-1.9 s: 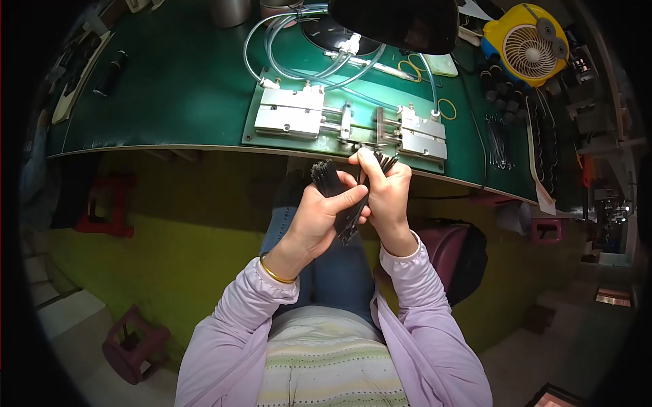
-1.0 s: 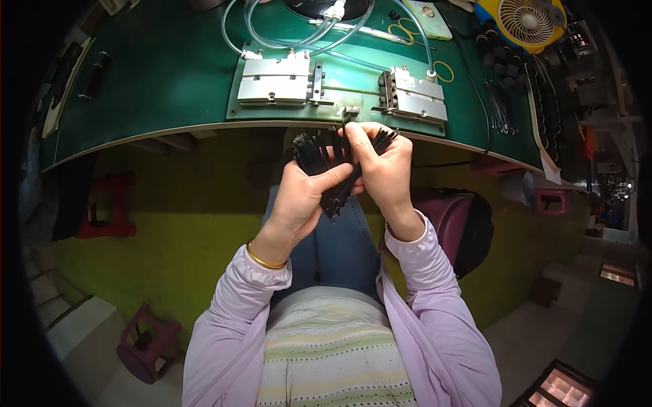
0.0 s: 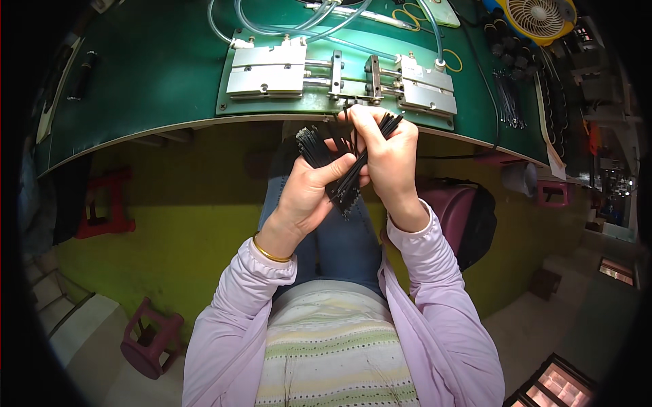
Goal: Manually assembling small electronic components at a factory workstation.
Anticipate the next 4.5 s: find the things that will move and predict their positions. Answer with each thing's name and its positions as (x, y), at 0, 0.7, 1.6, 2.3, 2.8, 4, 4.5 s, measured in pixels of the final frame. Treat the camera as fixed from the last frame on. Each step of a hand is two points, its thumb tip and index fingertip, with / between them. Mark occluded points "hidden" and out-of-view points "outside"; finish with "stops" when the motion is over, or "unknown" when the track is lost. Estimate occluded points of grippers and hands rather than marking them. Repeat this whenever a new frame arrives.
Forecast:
right hand: (355, 110)/(343, 121) (355, 112)/(344, 124) (358, 107)/(349, 125) (360, 105)/(349, 121) (357, 110)/(349, 135) (357, 113)/(347, 127) (359, 109)/(349, 122)

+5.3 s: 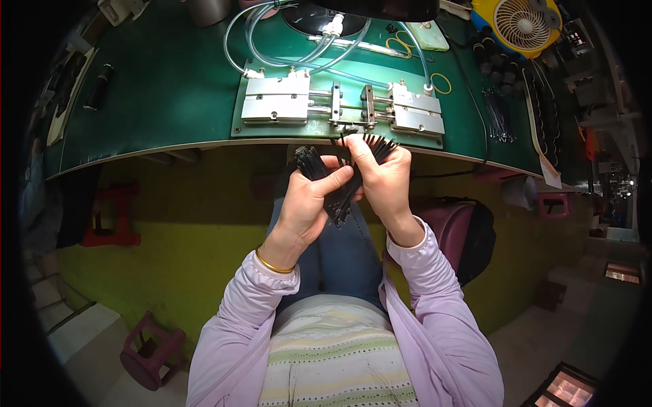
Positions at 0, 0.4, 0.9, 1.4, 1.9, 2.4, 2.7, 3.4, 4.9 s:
bundle of thin black wires: (318, 173) (319, 170) (321, 170) (321, 172) (323, 170) (323, 171) (325, 170) (325, 169) (341, 271)
small bunch of thin black wires: (372, 159) (373, 155) (374, 154) (373, 156) (375, 154) (375, 157) (376, 154) (376, 153) (384, 247)
left hand: (348, 170)/(348, 165) (351, 168)/(350, 162) (351, 166)/(349, 162) (352, 171)/(349, 165) (353, 169)/(349, 165) (353, 168)/(349, 166) (355, 167)/(349, 164) (356, 167)/(351, 164) (354, 248)/(345, 264)
right hand: (355, 137)/(345, 153) (357, 133)/(347, 146) (358, 131)/(349, 145) (356, 136)/(347, 148) (359, 131)/(347, 145) (355, 136)/(347, 152) (358, 134)/(347, 146) (356, 135)/(347, 150) (377, 228)/(370, 243)

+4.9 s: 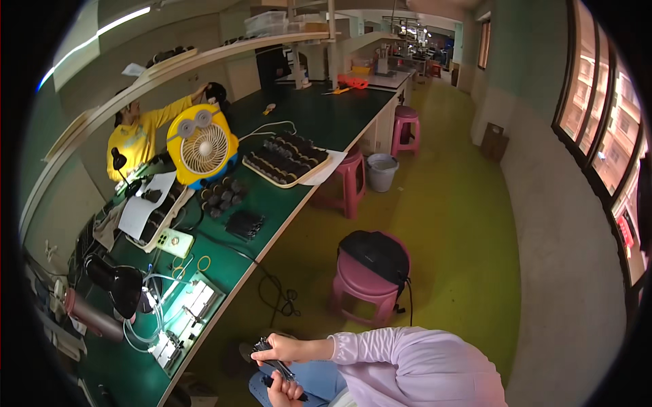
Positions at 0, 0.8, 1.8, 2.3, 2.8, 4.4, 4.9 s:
bundle of thin black wires: (283, 389) (291, 398) outside hidden hidden outside outside
small bunch of thin black wires: (273, 358) (297, 380) (230, 201) hidden hidden hidden hidden
left hand: (273, 373)/(278, 384) (302, 384)/(305, 395) (273, 400)/(279, 401) (272, 398)/outside (265, 396)/(261, 391) (116, 406)/(114, 401) unknown
right hand: (253, 356)/(266, 364) (280, 387)/(284, 388) (220, 207)/(233, 203) (215, 226)/(220, 214) (255, 374)/(252, 371) (324, 340)/(328, 337) (325, 343)/(329, 341)

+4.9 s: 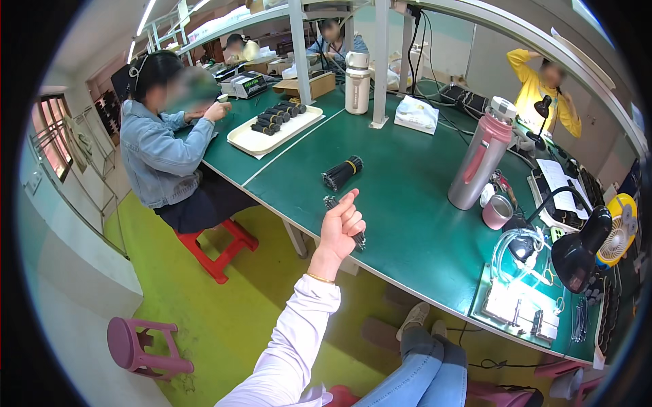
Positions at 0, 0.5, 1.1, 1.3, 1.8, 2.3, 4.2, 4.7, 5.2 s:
right hand: (459, 406)/outside (462, 405)/(461, 406) (466, 396)/(465, 398) (467, 401)/(466, 403) outside outside outside outside outside

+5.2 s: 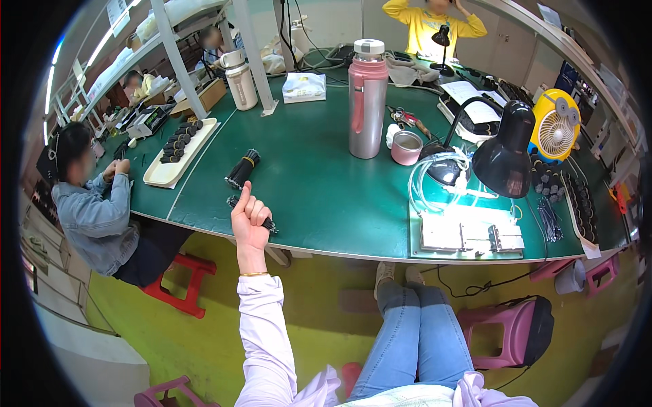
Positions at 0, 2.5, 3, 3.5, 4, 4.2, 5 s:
right hand: outside (469, 405)/outside outside outside outside outside (472, 391)/(468, 395)

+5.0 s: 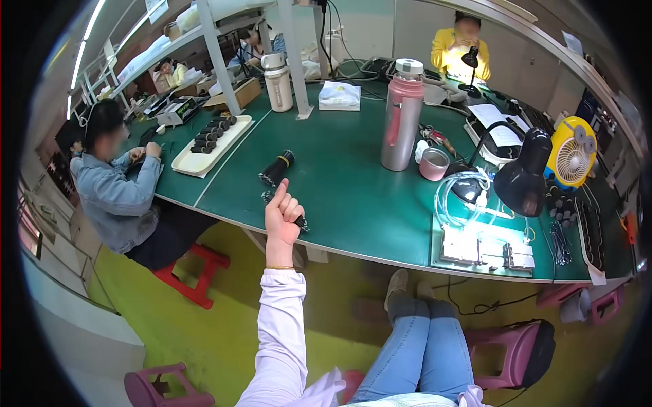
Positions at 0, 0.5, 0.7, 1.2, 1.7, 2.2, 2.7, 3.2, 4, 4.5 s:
right hand: outside (475, 388)/(471, 393) (476, 379)/(473, 384) (484, 348)/(482, 354) (487, 342)/(485, 347) (488, 344)/(486, 350) (488, 349)/(486, 355) (488, 354)/(486, 359) (480, 351)/(477, 357) (479, 357)/(476, 363)

